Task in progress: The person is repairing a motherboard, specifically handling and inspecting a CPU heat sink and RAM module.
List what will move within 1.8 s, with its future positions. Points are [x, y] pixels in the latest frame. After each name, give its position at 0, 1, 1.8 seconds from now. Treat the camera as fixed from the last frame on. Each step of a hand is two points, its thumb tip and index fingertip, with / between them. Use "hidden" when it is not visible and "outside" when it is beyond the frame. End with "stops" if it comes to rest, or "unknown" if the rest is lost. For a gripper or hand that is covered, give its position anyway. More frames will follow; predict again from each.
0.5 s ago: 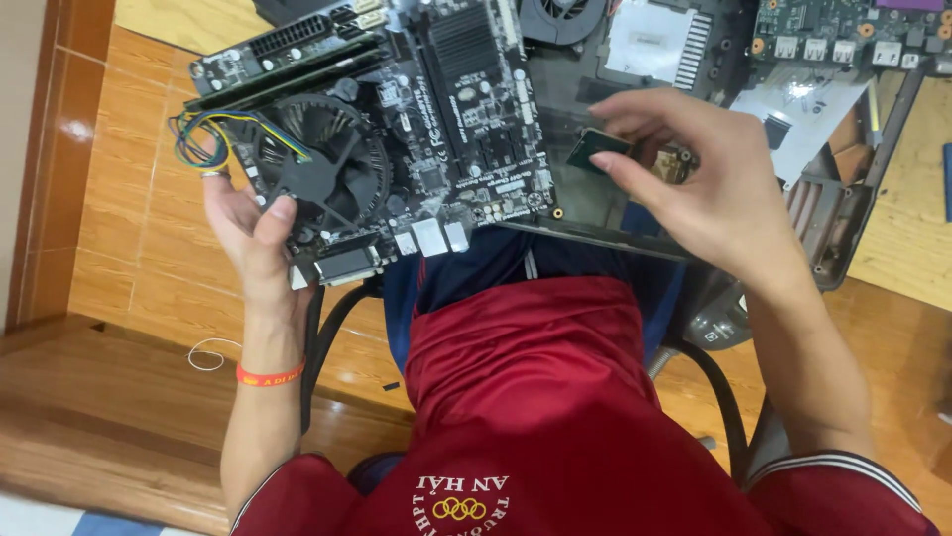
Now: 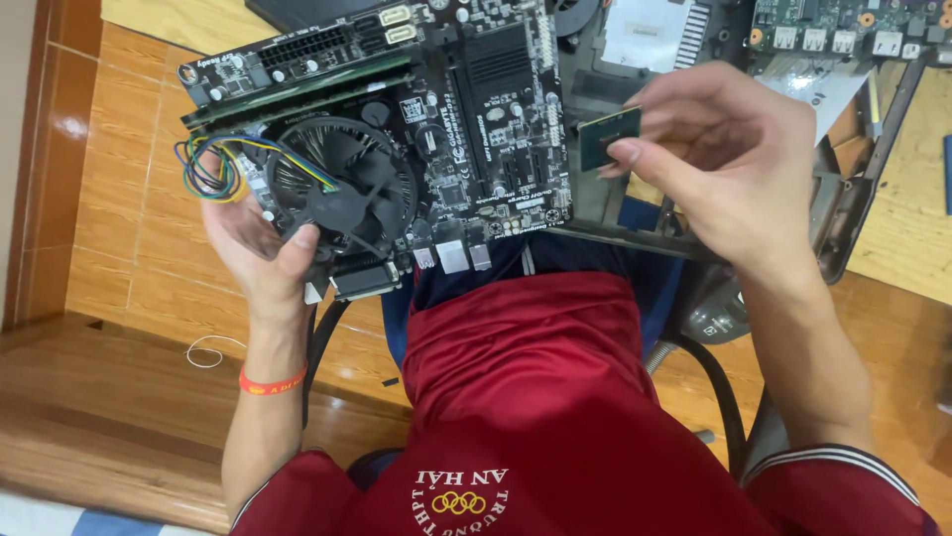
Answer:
black motherboard with cooling fan: [390, 146] [151, 84] [164, 95]
small green CPU chip: [608, 138] [562, 147] [562, 147]
left hand: [311, 227]/[217, 146] [78, 178]/[106, 122] [93, 185]/[81, 156]
right hand: [621, 145]/[637, 104] [637, 251]/[595, 201] [428, 68]/outside

